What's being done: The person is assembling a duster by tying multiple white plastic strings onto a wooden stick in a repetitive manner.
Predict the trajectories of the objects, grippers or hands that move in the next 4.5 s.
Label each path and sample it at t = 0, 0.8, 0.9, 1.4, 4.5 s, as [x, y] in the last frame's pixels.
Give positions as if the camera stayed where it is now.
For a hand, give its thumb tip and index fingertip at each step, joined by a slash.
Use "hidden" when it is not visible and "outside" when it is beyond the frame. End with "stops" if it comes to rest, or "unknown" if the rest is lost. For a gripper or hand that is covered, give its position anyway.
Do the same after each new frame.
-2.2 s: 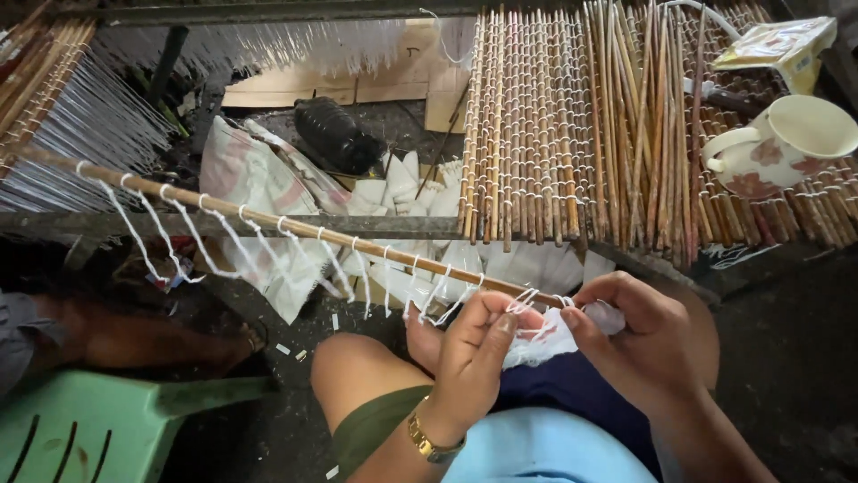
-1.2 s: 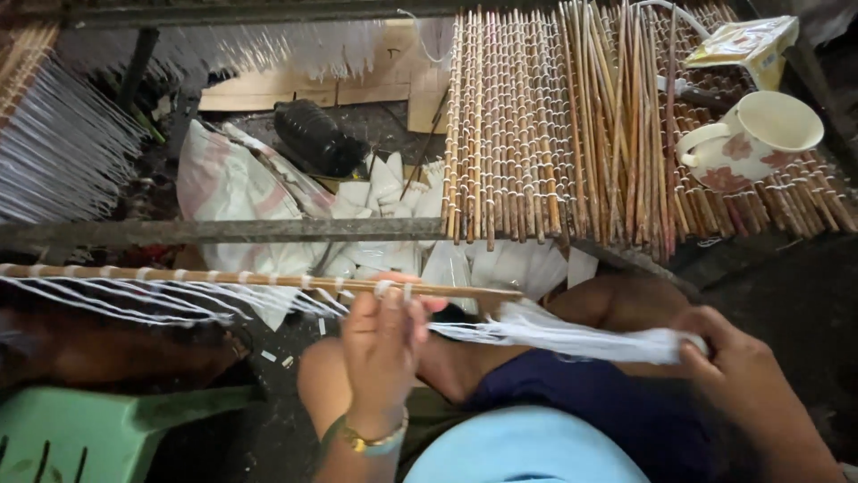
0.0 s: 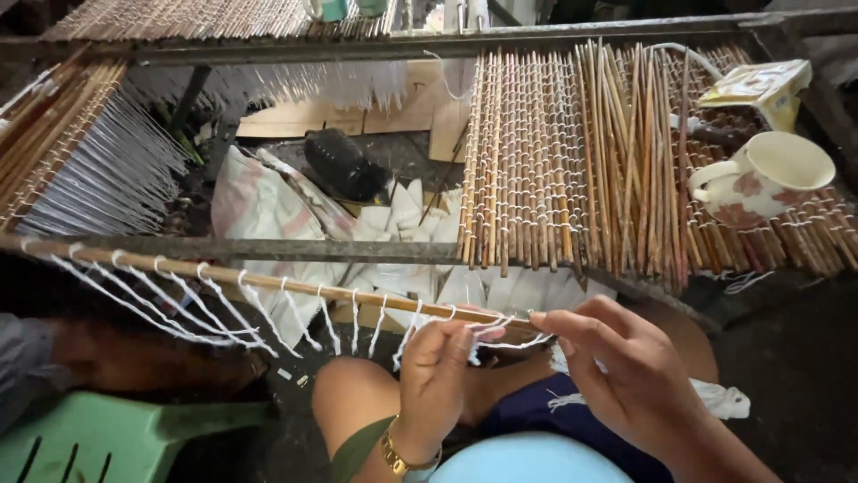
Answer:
wooden stick with tied white strings: [275, 283] [279, 241] [285, 211] [420, 223] [432, 136]
left hand: [473, 332]/[492, 332] [481, 330]/[497, 338] [508, 344]/[520, 374] [525, 327]/[532, 276] [387, 213]/[387, 216]
right hand: [569, 339]/[538, 317] [569, 322]/[538, 296] [594, 305]/[571, 278] [652, 301]/[647, 271] [807, 352]/[846, 327]

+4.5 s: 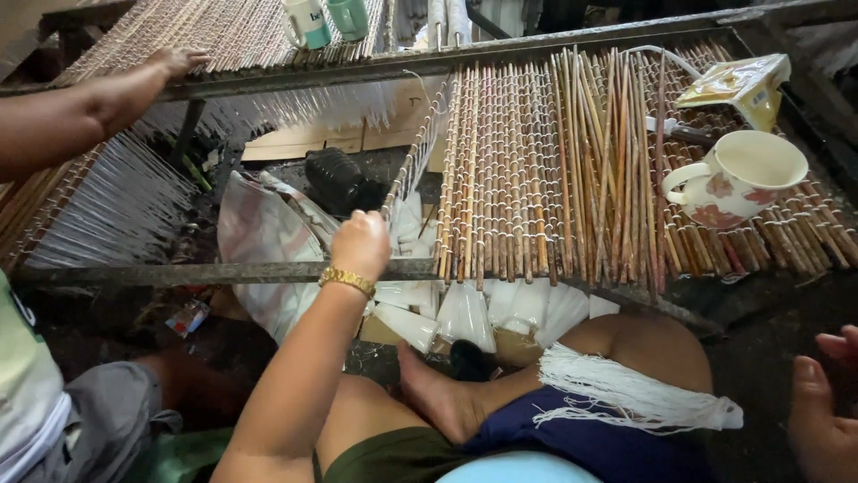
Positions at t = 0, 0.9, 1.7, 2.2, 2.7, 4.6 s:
wooden stick with tied white strings: [414, 154] [443, 175] stops
large bundle of white strings: [637, 392] [634, 394] [595, 362] [518, 361] [529, 361] [573, 220]
reddish-brown wooden stick: hidden hidden [852, 410] [643, 437] [647, 436] hidden
left hand: [375, 232]/[376, 234] [644, 445]/[642, 408] [603, 369]/[601, 318] [508, 348]/[524, 302] [514, 346]/[536, 312] [609, 194]/[598, 187]
right hand: [802, 359]/[840, 331] [610, 260]/[623, 233] [717, 371]/[735, 369] [582, 404]/[603, 408] [580, 401]/[594, 404] outside

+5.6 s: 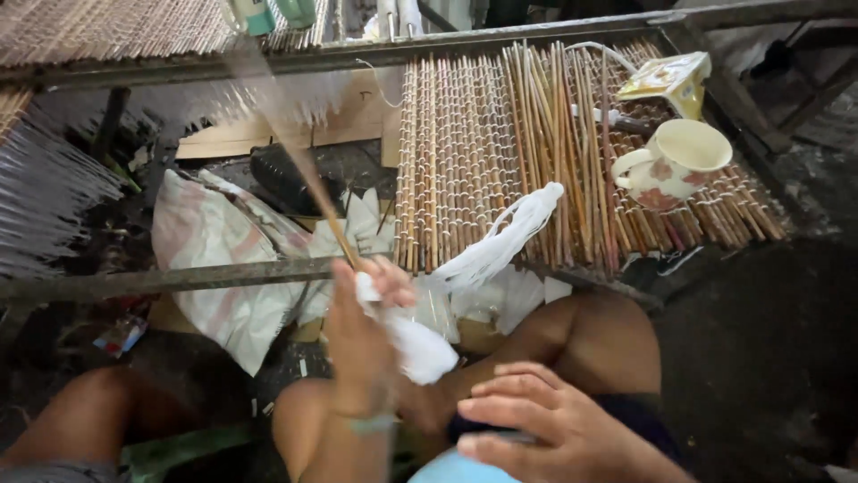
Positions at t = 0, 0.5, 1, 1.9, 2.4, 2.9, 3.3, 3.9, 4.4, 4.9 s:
reddish-brown wooden stick: [311, 181] [579, 332] [545, 332] [515, 319] [506, 320] [510, 320] [509, 318] [516, 318] [510, 318] [499, 321]
small bundle of white strings: [409, 338] [485, 379] [524, 353] [499, 338] [508, 338] [494, 342] [506, 338] stops
left hand: [334, 267]/[379, 280] [384, 344]/[409, 312] [432, 326]/[436, 342] [507, 352]/[480, 330] [466, 333]/[472, 307] [418, 314]/[439, 313] [478, 335]/[497, 326] [451, 320]/[474, 321] [448, 320]/[463, 312] [476, 335]/[490, 331]
right hand: [498, 459]/[462, 448] [596, 339]/[568, 323] [561, 333]/[544, 318] [553, 330]/[532, 322] [516, 335]/[531, 334] [519, 324]/[538, 329] [519, 321]/[535, 327] [517, 326]/[538, 324] [514, 326]/[537, 323] [514, 323]/[530, 328]

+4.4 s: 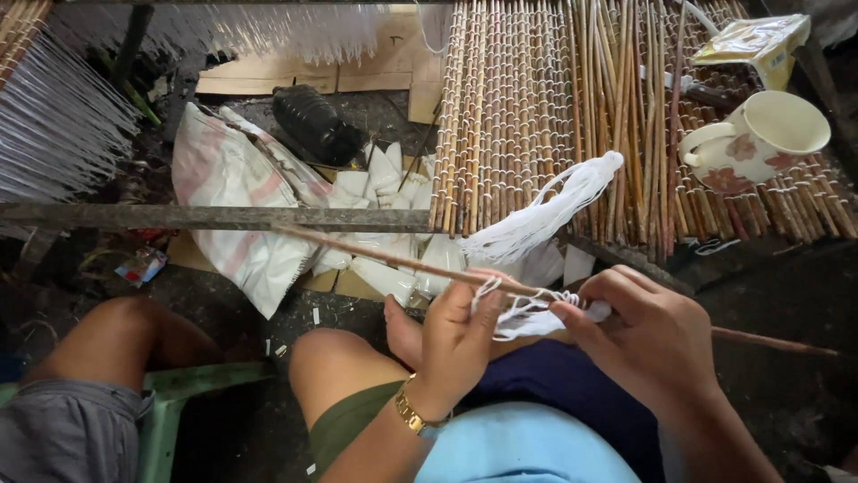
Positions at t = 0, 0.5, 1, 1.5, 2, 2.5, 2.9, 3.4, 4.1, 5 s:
reddish-brown wooden stick: [556, 297] [546, 298] [566, 294] [590, 292] [581, 285] [556, 277] [578, 267] [662, 262] [611, 302] [454, 276]
small bundle of white strings: [547, 315] [550, 318] [552, 332] [543, 307] [542, 304] [555, 306] [547, 305] [612, 308] [574, 321] [552, 329]
left hand: [498, 292]/[513, 285] [523, 311]/[536, 308] [534, 316]/[534, 275] [460, 289]/[468, 286] [467, 275]/[458, 275] [487, 272]/[510, 300] [375, 243]/[391, 236] [386, 253]/[411, 285] [533, 311]/[544, 277] [541, 329]/[544, 326]
right hand: [561, 305]/[585, 305] [565, 303]/[578, 309] [561, 300]/[585, 299] [595, 300]/[583, 288] [602, 292]/[591, 283] [588, 293]/[579, 283] [605, 279]/[598, 269] [655, 265]/[656, 269] [587, 307]/[586, 294] [589, 313]/[589, 307]

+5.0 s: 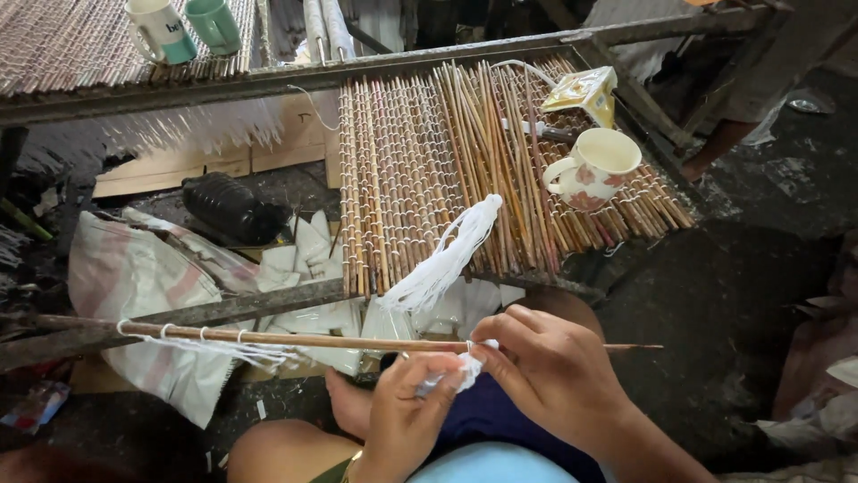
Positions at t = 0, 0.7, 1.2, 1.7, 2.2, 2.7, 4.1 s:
reddish-brown wooden stick: [355, 342] [370, 326] [381, 326] [390, 325] [396, 331] [414, 325] [412, 260]
small bundle of white strings: [459, 369] [473, 349] [475, 351] [464, 355] [469, 353] [461, 361] [506, 334]
left hand: [454, 370]/[458, 366] [470, 361]/[442, 320] [458, 357]/[434, 368] [425, 339]/[443, 337] [469, 356]/[483, 341] [391, 342]/[408, 340] [334, 353]/[356, 376]
right hand: [479, 347]/[481, 341] [497, 336]/[484, 329] [488, 339]/[491, 335] [483, 336]/[491, 332] [480, 340]/[487, 335] [489, 333]/[482, 323] [555, 278]/[541, 260]

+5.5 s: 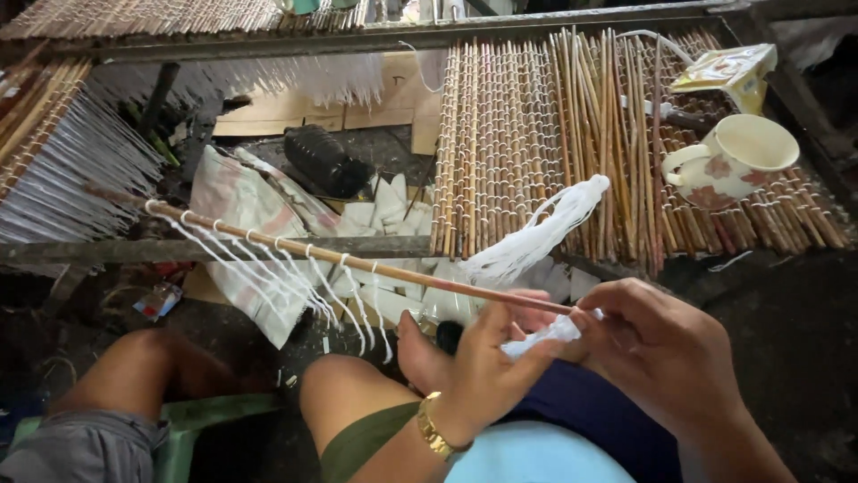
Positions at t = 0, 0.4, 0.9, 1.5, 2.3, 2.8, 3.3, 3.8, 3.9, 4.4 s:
reddish-brown wooden stick: [395, 272] [409, 274] [395, 259] [398, 256] [385, 261] [397, 263] [389, 257] [415, 246] [429, 243] [427, 255]
small bundle of white strings: [543, 335] [544, 338] [546, 328] [560, 324] [554, 332] [546, 325] [554, 328] [562, 322] [575, 322] [586, 318]
left hand: [558, 340]/[544, 295] [501, 300]/[516, 298] [573, 344]/[541, 311] [557, 325]/[557, 315] [541, 316]/[554, 316] [471, 290]/[476, 287] [464, 290]/[478, 326] [421, 276]/[435, 273] [428, 285]/[449, 314] [540, 333]/[559, 321]
right hand: [581, 317]/[585, 316] [568, 319]/[591, 312] [590, 312]/[580, 302] [591, 307]/[588, 299] [571, 315]/[583, 310] [601, 312]/[575, 298] [573, 312]/[564, 300] [606, 301]/[598, 284] [623, 298]/[607, 284] [621, 303]/[612, 284]

